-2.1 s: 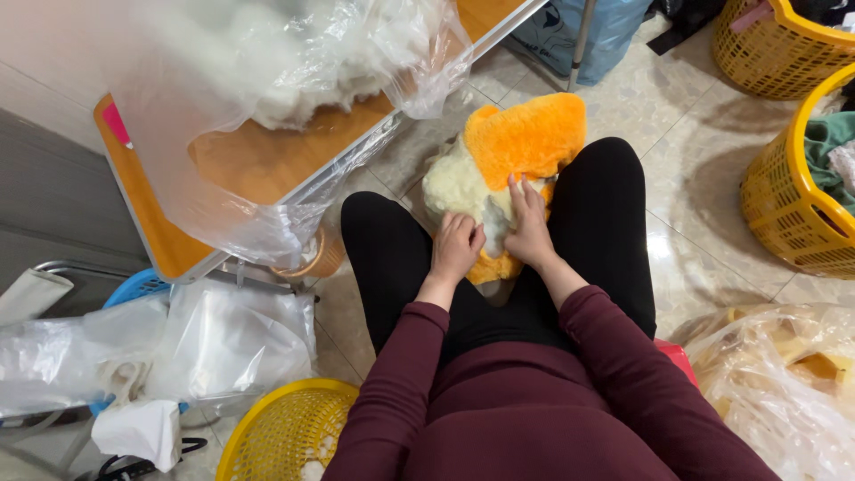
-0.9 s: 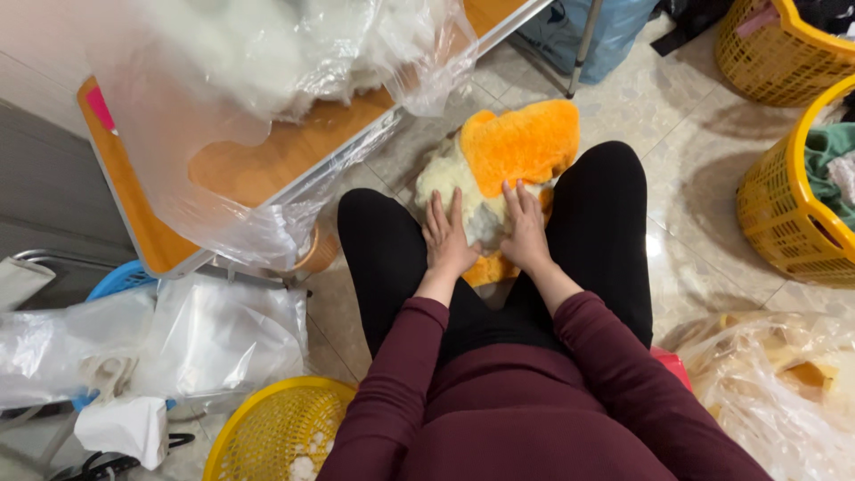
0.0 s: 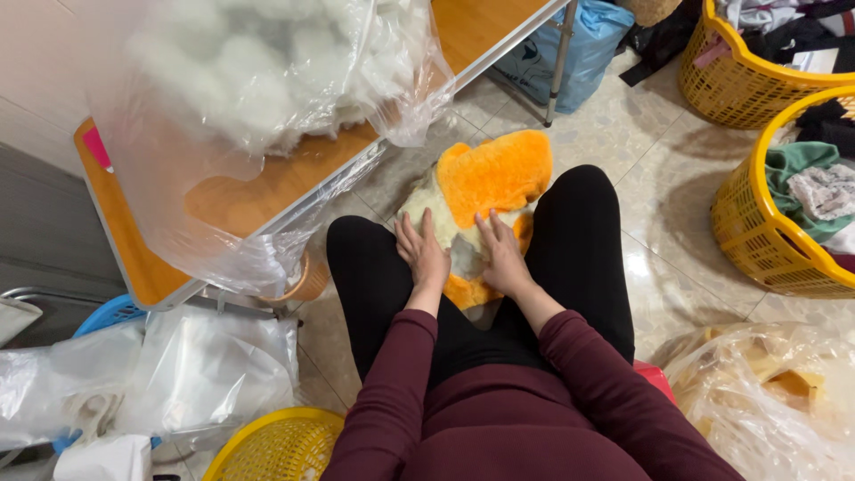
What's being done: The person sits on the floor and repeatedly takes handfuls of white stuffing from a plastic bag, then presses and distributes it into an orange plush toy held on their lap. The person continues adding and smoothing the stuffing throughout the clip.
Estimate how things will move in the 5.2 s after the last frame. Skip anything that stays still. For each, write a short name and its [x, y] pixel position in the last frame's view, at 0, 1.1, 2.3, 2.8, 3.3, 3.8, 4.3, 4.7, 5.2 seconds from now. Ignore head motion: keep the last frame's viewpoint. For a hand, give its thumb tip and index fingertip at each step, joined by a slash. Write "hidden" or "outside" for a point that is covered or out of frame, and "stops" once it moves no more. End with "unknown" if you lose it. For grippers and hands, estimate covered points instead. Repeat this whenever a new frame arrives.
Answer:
handful of white stuffing: hidden hidden [321, 178] [461, 240] hidden hidden hidden hidden hidden
left hand: [449, 249]/[426, 210] [442, 228]/[418, 198] [336, 212]/[326, 193] [462, 269]/[458, 267] [461, 272]/[461, 266] [482, 298]/[464, 292] [483, 297]/[479, 275] [488, 292]/[470, 279] [450, 249]/[408, 215]

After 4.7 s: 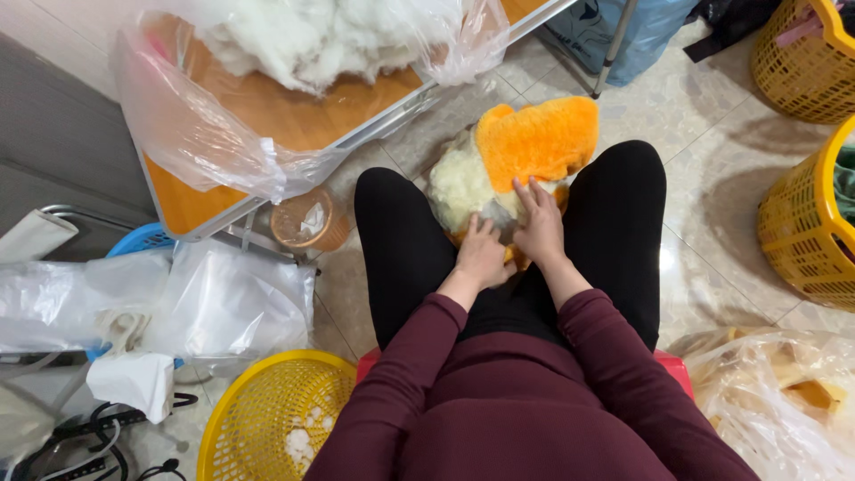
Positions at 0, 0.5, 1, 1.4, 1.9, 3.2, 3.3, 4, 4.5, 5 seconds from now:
left hand: [515, 264]/[498, 249] [481, 216]/[444, 176] [494, 245]/[460, 184] [491, 224]/[469, 174] [484, 216]/[456, 162] [479, 228]/[449, 185] [484, 225]/[451, 183] [492, 238]/[456, 183] [476, 238]/[460, 181] [483, 226]/[448, 184]

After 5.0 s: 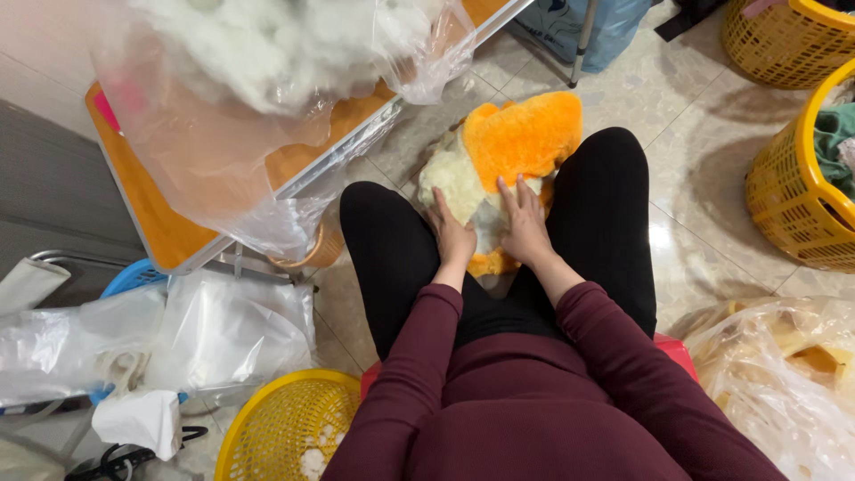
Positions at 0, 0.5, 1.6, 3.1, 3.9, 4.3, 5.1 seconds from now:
left hand: [472, 225]/[432, 188] [490, 234]/[429, 194] [463, 239]/[430, 194] [470, 232]/[436, 187] [470, 191]/[436, 166] [376, 92]/[338, 68] [379, 100]/[378, 93]

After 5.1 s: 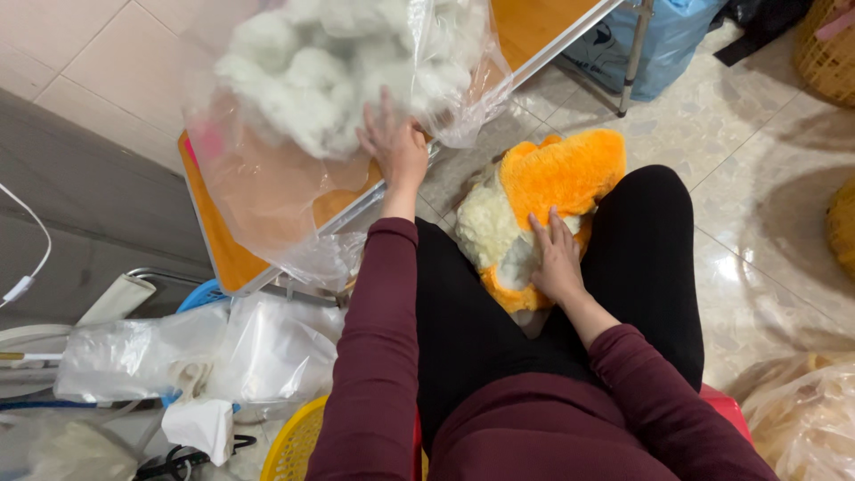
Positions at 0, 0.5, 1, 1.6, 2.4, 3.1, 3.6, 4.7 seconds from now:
handful of white stuffing: [390, 112] [380, 132] [403, 171] [527, 247] hidden hidden hidden hidden
left hand: [416, 138]/[415, 131] [416, 178]/[399, 153] [434, 213]/[421, 192] [524, 266]/[508, 257] [525, 289]/[527, 282] [489, 253]/[464, 215] [532, 267]/[473, 219] [491, 240]/[488, 231]
right hand: [541, 276]/[531, 216] [540, 274]/[529, 216] [541, 273]/[528, 214] [532, 266]/[533, 217] [541, 268]/[532, 215] [540, 271]/[513, 225] [530, 274]/[530, 218] [542, 272]/[527, 218]

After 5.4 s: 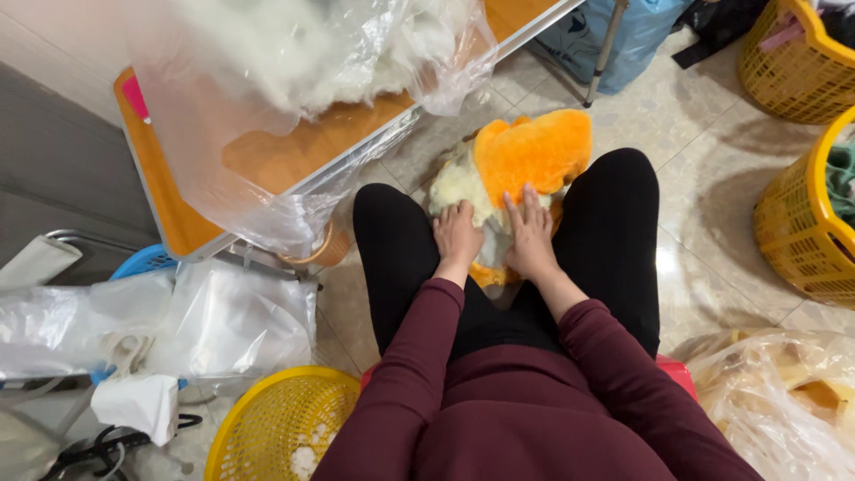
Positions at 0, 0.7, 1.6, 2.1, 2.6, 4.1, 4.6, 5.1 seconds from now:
left hand: [478, 225]/[470, 211] [491, 254]/[483, 193] [510, 254]/[482, 188] [499, 237]/[470, 185] [496, 229]/[461, 187] [476, 233]/[456, 182] [489, 227]/[462, 187] [481, 221]/[473, 223]
right hand: [517, 249]/[509, 193] [515, 245]/[516, 186] [521, 247]/[516, 188] [518, 245]/[521, 187] [521, 241]/[521, 185] [520, 242]/[515, 186] [519, 241]/[522, 183] [521, 240]/[526, 183]

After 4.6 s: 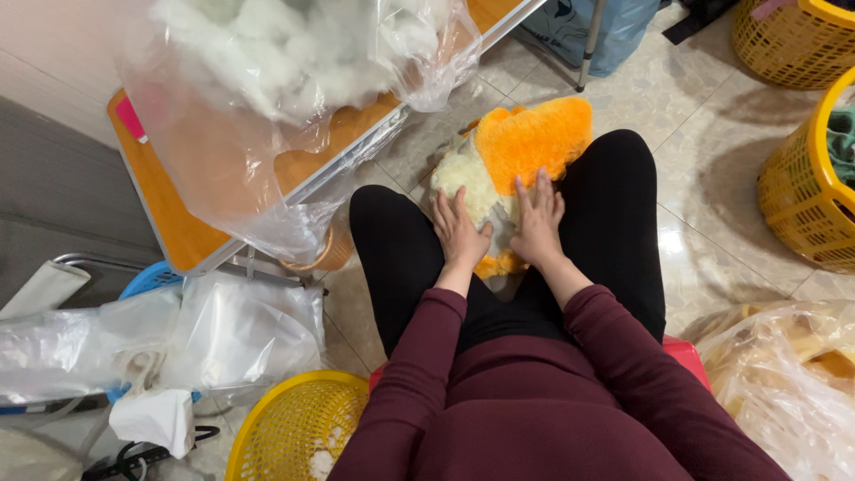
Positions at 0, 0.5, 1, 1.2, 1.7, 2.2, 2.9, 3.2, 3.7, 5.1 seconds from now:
small tuft of white stuffing: hidden hidden hidden hidden hidden hidden [363, 117] [371, 134] [345, 143] hidden
left hand: [490, 224]/[460, 186] [481, 219]/[473, 221] [495, 225]/[483, 222] [482, 214]/[470, 199] [371, 151]/[354, 126] [390, 150]/[368, 117] [404, 158]/[387, 130] [405, 168]/[400, 143] [377, 152]/[374, 140] [467, 196]/[467, 190]
right hand: [521, 236]/[520, 178] [523, 235]/[524, 177] [519, 239]/[520, 179] [514, 244]/[516, 183] [506, 248]/[513, 186] [512, 245]/[515, 182] [514, 242]/[518, 179] [513, 246]/[515, 182] [506, 244]/[512, 180] [503, 245]/[505, 187]

